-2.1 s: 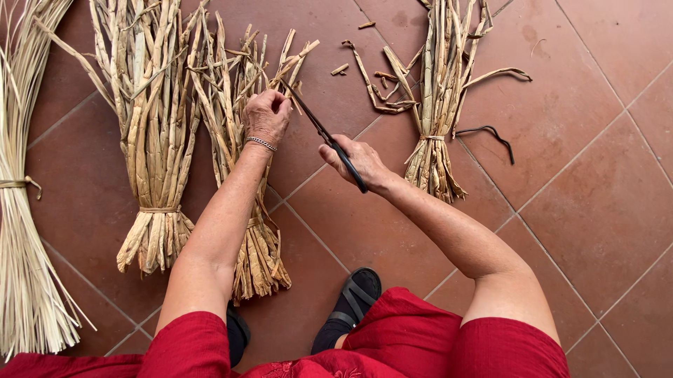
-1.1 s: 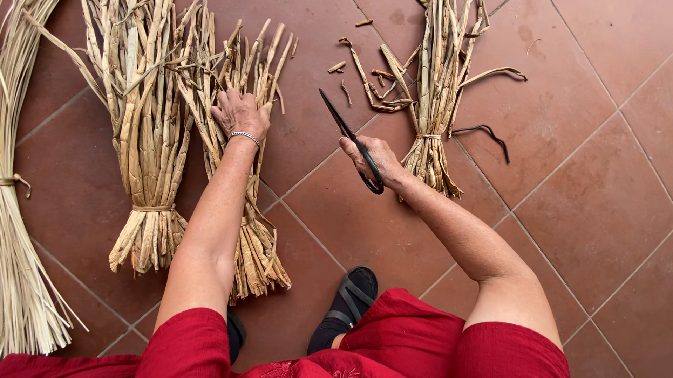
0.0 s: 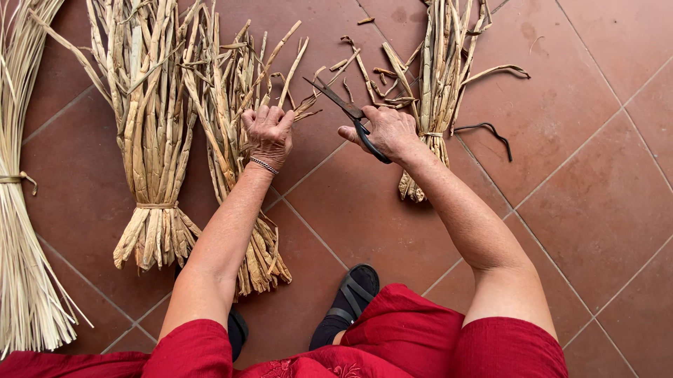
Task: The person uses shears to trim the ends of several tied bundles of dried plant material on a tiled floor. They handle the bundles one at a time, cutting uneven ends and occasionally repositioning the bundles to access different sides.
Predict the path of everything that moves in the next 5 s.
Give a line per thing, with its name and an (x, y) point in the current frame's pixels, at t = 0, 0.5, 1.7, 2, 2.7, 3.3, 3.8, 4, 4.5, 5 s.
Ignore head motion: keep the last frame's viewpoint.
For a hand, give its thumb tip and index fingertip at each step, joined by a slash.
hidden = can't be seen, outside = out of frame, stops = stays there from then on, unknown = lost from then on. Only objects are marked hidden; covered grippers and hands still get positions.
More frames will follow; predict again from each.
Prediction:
black metal shears: (351, 113) (370, 111) (438, 133) (386, 153) (352, 118) (332, 86) (228, 57) (226, 102) (271, 107) (281, 117)
loose tan stalk bundle with bent ends: (442, 92) (442, 92) (440, 100) (391, 111) (215, 62) (159, 121) (54, 111) (67, 128) (91, 137) (104, 154)
slim tan stalk bundle: (231, 158) (234, 155) (235, 104) (228, 92) stops
left hand: (286, 116)/(292, 112) (280, 120)/(283, 95) (240, 115)/(225, 81) (342, 132)/(332, 109) (229, 40)/(224, 32) (183, 123)/(185, 112) (56, 89)/(80, 88) (72, 110)/(96, 106) (111, 133)/(128, 127) (106, 166)/(120, 159)
right hand: (341, 134)/(364, 118) (360, 120)/(373, 123) (421, 136)/(444, 126) (373, 160)/(396, 139) (358, 131)/(340, 123) (338, 81)/(321, 101) (229, 73)/(226, 61) (235, 115)/(221, 101) (281, 117)/(268, 108) (282, 132)/(282, 133)

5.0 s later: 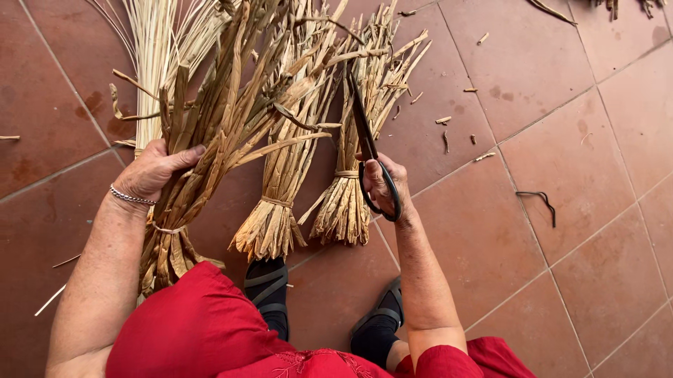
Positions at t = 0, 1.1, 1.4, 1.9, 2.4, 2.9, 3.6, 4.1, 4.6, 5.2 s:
black metal shears: (368, 145) (323, 127) (307, 131) (308, 130) (307, 126) (303, 127) (288, 142) (297, 136) stops
loose tan stalk bundle with bent ends: (210, 142) (191, 172) (197, 170) (194, 169) (203, 167) (207, 170) (206, 161) (219, 173) (212, 168) (225, 174)
left hand: (199, 150)/(205, 145) (183, 197)/(189, 191) (185, 200)/(189, 194) (181, 200)/(186, 191) (187, 201)/(190, 198) (194, 201)/(196, 195) (208, 181)/(196, 157) (207, 199)/(208, 158) (194, 192)/(193, 153) (212, 208)/(212, 163)
right hand: (373, 159)/(359, 157) (325, 145)/(312, 134) (299, 155)/(309, 130) (302, 153)/(306, 133) (297, 158)/(314, 125) (293, 160)/(313, 118) (295, 160)/(292, 141) (299, 154)/(293, 147) (308, 155)/(289, 149) (297, 155)/(293, 153)

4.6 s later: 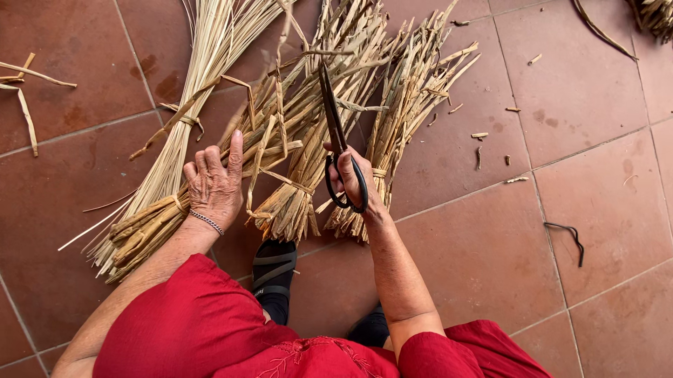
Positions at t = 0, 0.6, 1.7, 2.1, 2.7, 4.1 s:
black metal shears: (338, 136) (339, 138) (370, 135) (368, 134) (355, 140) (336, 142)
loose tan stalk bundle with bent ends: (250, 152) (261, 160) (260, 144) (264, 149) (261, 147) (267, 149)
left hand: (228, 172)/(236, 135) (242, 190)/(251, 147) (244, 190)/(228, 159) (246, 196)/(235, 168) (247, 194)/(236, 166) (253, 191)/(241, 161)
right hand: (345, 154)/(326, 146) (334, 153)/(329, 150) (360, 155)/(365, 135) (370, 148)/(358, 132) (385, 153)/(335, 145) (328, 162)/(337, 139)

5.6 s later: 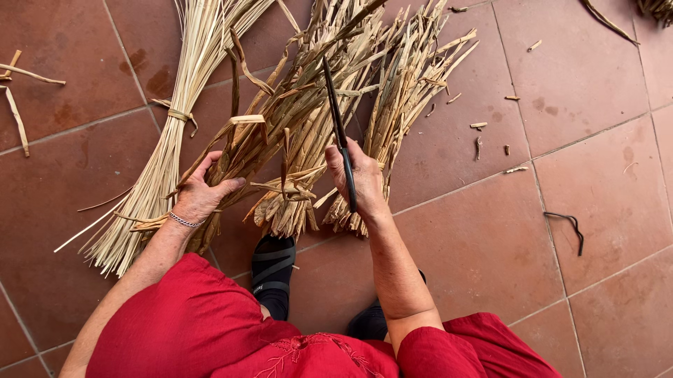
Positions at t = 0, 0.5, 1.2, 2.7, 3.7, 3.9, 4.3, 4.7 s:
black metal shears: (340, 134) (345, 131) (346, 135) (343, 137) (335, 120) (351, 120) (341, 118) (380, 116)
loose tan stalk bundle with bent ends: (258, 136) (260, 137) (258, 142) (258, 142) (217, 147) (215, 146) (220, 147) (232, 140)
left hand: (242, 183)/(230, 159) (237, 185)/(230, 159) (235, 189)/(235, 165) (233, 189)/(229, 162) (183, 177)/(221, 190) (187, 177)/(222, 189) (196, 184)/(228, 188) (222, 165)/(222, 150)
right hand: (329, 151)/(336, 141) (342, 142)/(342, 152) (333, 155)/(349, 129) (330, 152)/(344, 130) (323, 146)/(340, 110) (336, 140)/(352, 110) (335, 137)/(342, 119) (379, 137)/(363, 117)

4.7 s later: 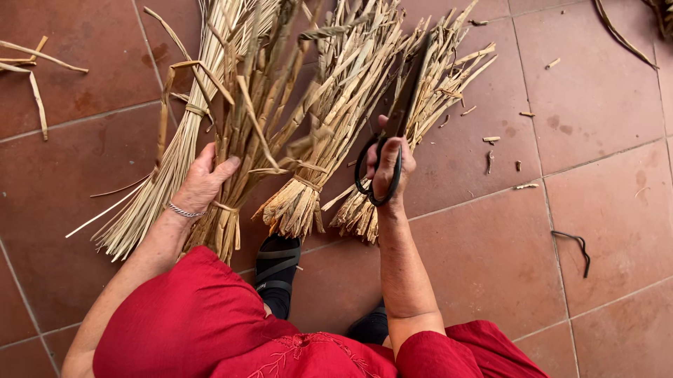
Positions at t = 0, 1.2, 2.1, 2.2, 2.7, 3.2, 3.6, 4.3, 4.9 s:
black metal shears: (395, 124) (348, 128) (340, 137) (349, 136) (325, 141) (327, 138) (334, 128) (294, 178) (367, 122)
loose tan stalk bundle with bent ends: (247, 136) (257, 146) (275, 150) (273, 150) (272, 148) (281, 150) (284, 150) (265, 148) (281, 158)
left hand: (235, 161)/(236, 146) (249, 159)/(248, 146) (266, 186)/(259, 161) (265, 186)/(257, 162) (269, 183)/(253, 159) (273, 188)/(261, 160) (275, 189)/(264, 159) (281, 171)/(264, 138) (278, 183)/(271, 152)
right hand: (393, 144)/(378, 123) (386, 141)/(322, 128) (357, 150)/(324, 140) (365, 150)/(331, 138) (333, 156)/(315, 137) (322, 161)/(325, 129) (331, 151)/(330, 130) (296, 196)/(297, 176) (370, 134)/(360, 131)

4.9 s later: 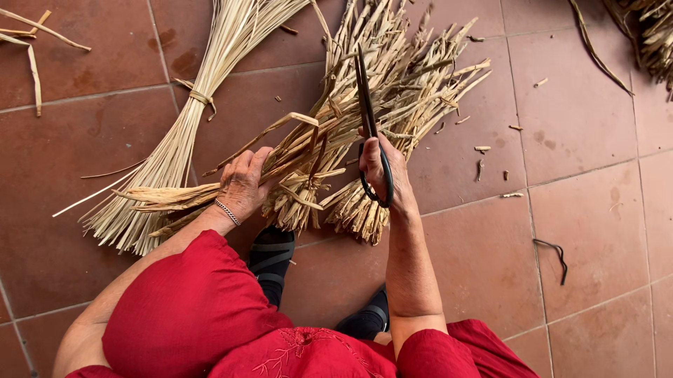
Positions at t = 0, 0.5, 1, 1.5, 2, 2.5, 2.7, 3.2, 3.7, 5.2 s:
black metal shears: (369, 127) (394, 121) (458, 97) (406, 193) (381, 194) (457, 188) (433, 165) (405, 145) (404, 143) (420, 137)
loose tan stalk bundle with bent ends: (289, 155) (294, 151) (256, 113) (337, 116) stops
slim tan stalk bundle: (405, 128) (405, 128) (405, 128) (405, 128) (405, 152) (491, 165) stops
thick tan stalk bundle: (331, 128) (331, 128) (331, 128) (331, 128) (325, 143) (329, 132) (320, 123) (313, 123) (322, 138) (333, 138)
left hand: (274, 182)/(270, 150) (271, 206)/(251, 151) (224, 161)/(221, 143) (254, 158)/(234, 123) (304, 205)/(287, 141) (290, 192)/(279, 142) (277, 193)/(270, 146) (265, 201)/(264, 152) (264, 213)/(261, 164) (262, 205)/(254, 150)
right hand: (372, 139)/(361, 135) (401, 132)/(372, 125) (440, 108)/(457, 101) (392, 202)/(402, 194) (364, 202)/(385, 194) (434, 194)/(454, 185) (421, 181)/(434, 160) (392, 171)/(415, 143) (390, 168)/(412, 138) (425, 146)/(402, 138)

